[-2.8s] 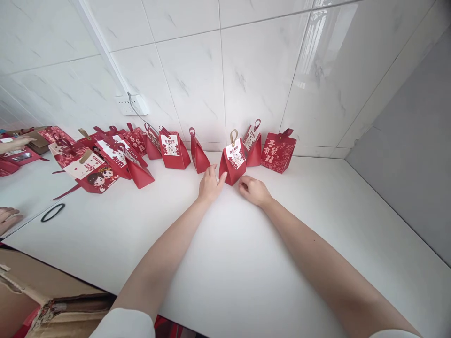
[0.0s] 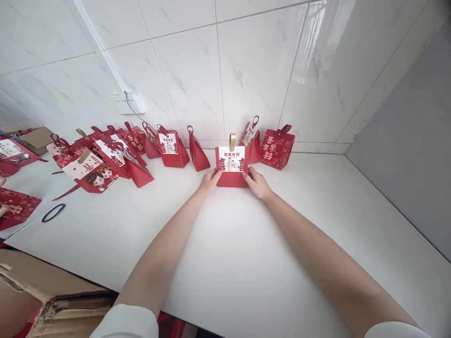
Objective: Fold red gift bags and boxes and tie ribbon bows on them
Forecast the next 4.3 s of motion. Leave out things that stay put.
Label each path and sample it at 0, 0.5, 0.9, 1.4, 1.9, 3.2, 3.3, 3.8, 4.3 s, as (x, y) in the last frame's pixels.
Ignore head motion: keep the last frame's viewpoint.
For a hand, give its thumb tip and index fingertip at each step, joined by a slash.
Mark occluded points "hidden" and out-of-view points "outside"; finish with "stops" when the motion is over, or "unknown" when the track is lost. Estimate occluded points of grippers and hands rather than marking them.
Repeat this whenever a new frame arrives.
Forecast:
red gift bag with white label and gold handle: (232, 166) (232, 166) (232, 166) (232, 164) (235, 171) (242, 179) (242, 184) (243, 188) (241, 191)
left hand: (220, 171)/(224, 170) (220, 171)/(224, 170) (220, 171)/(224, 170) (221, 172)/(218, 176) (224, 173)/(218, 184) (235, 164)/(238, 159) (234, 166)/(239, 164) (242, 174)/(241, 171) (242, 178)/(237, 176)
right hand: (243, 173)/(249, 178) (243, 173)/(249, 178) (244, 173)/(249, 178) (245, 172)/(249, 177) (251, 168)/(254, 177) (250, 158)/(252, 158) (250, 164)/(252, 164) (248, 169)/(247, 171) (252, 183)/(252, 184)

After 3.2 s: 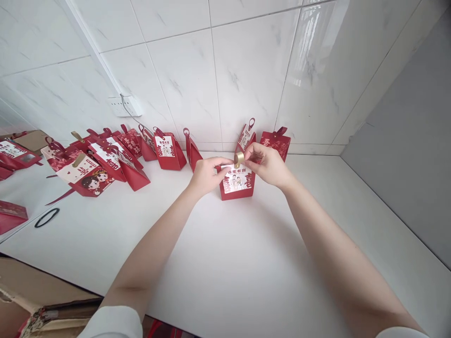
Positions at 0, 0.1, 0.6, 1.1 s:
red gift bag with white label and gold handle: (237, 182) (237, 187) (238, 192) (236, 195)
left hand: (230, 168)/(234, 162) (229, 170)/(234, 168) (237, 178)/(237, 175) (237, 181)/(233, 180)
right hand: (245, 161)/(247, 162) (245, 168)/(247, 168) (243, 173)/(242, 175) (247, 187)/(247, 188)

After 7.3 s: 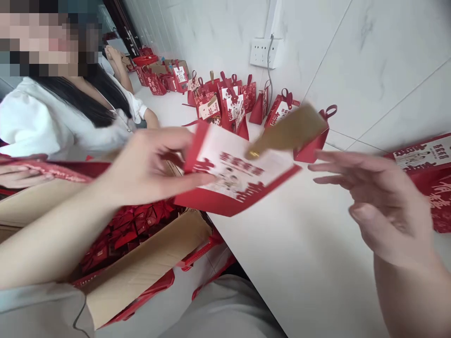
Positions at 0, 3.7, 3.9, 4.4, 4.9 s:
red gift bag with white label and gold handle: (233, 176) (297, 192) (298, 193) (297, 195) (327, 161)
right hand: (346, 204)/(340, 161) (314, 189)/(317, 194) (313, 188)/(314, 192) (312, 190)/(309, 190) (375, 179)/(350, 178)

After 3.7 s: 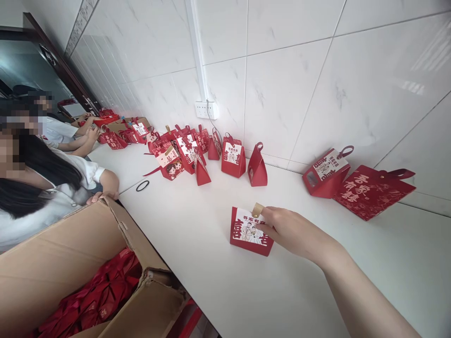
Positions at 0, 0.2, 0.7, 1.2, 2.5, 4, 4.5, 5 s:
red gift bag with white label and gold handle: (252, 231) (252, 231) (252, 233) (247, 209) hidden hidden hidden (143, 325)
right hand: (263, 224)/(266, 228) (262, 223)/(264, 227) (262, 226)/(260, 225) (276, 221)/(267, 220) (263, 247)/(258, 242) unknown

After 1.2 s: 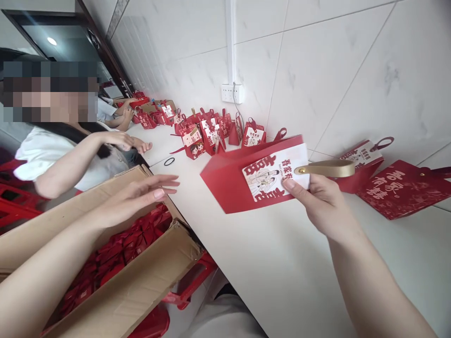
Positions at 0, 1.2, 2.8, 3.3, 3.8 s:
red gift bag with white label and gold handle: (259, 176) hidden hidden hidden (166, 260)
right hand: (283, 185)/(276, 186) (269, 208)/(265, 207) unknown

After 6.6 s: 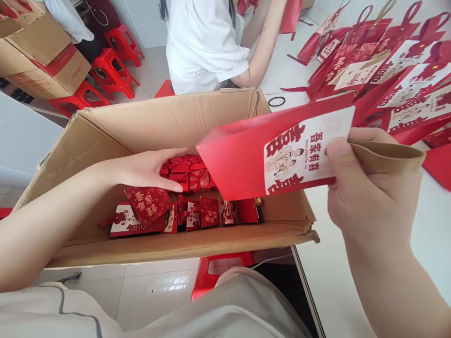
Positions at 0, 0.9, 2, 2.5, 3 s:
red gift bag with white label and gold handle: (278, 153) (247, 207) stops
red floral gift bag with gold characters: (149, 204) (149, 204) (159, 184) (183, 173) (216, 209)
left hand: (180, 189)/(188, 158) (240, 195)/(230, 192) (155, 192)/(141, 189) (178, 156)/(180, 155) (216, 206)/(220, 190)
right hand: (338, 152)/(325, 141) (343, 167)/(341, 146) (350, 171)/(346, 158) (370, 170)/(356, 165) (409, 172)/(394, 168)

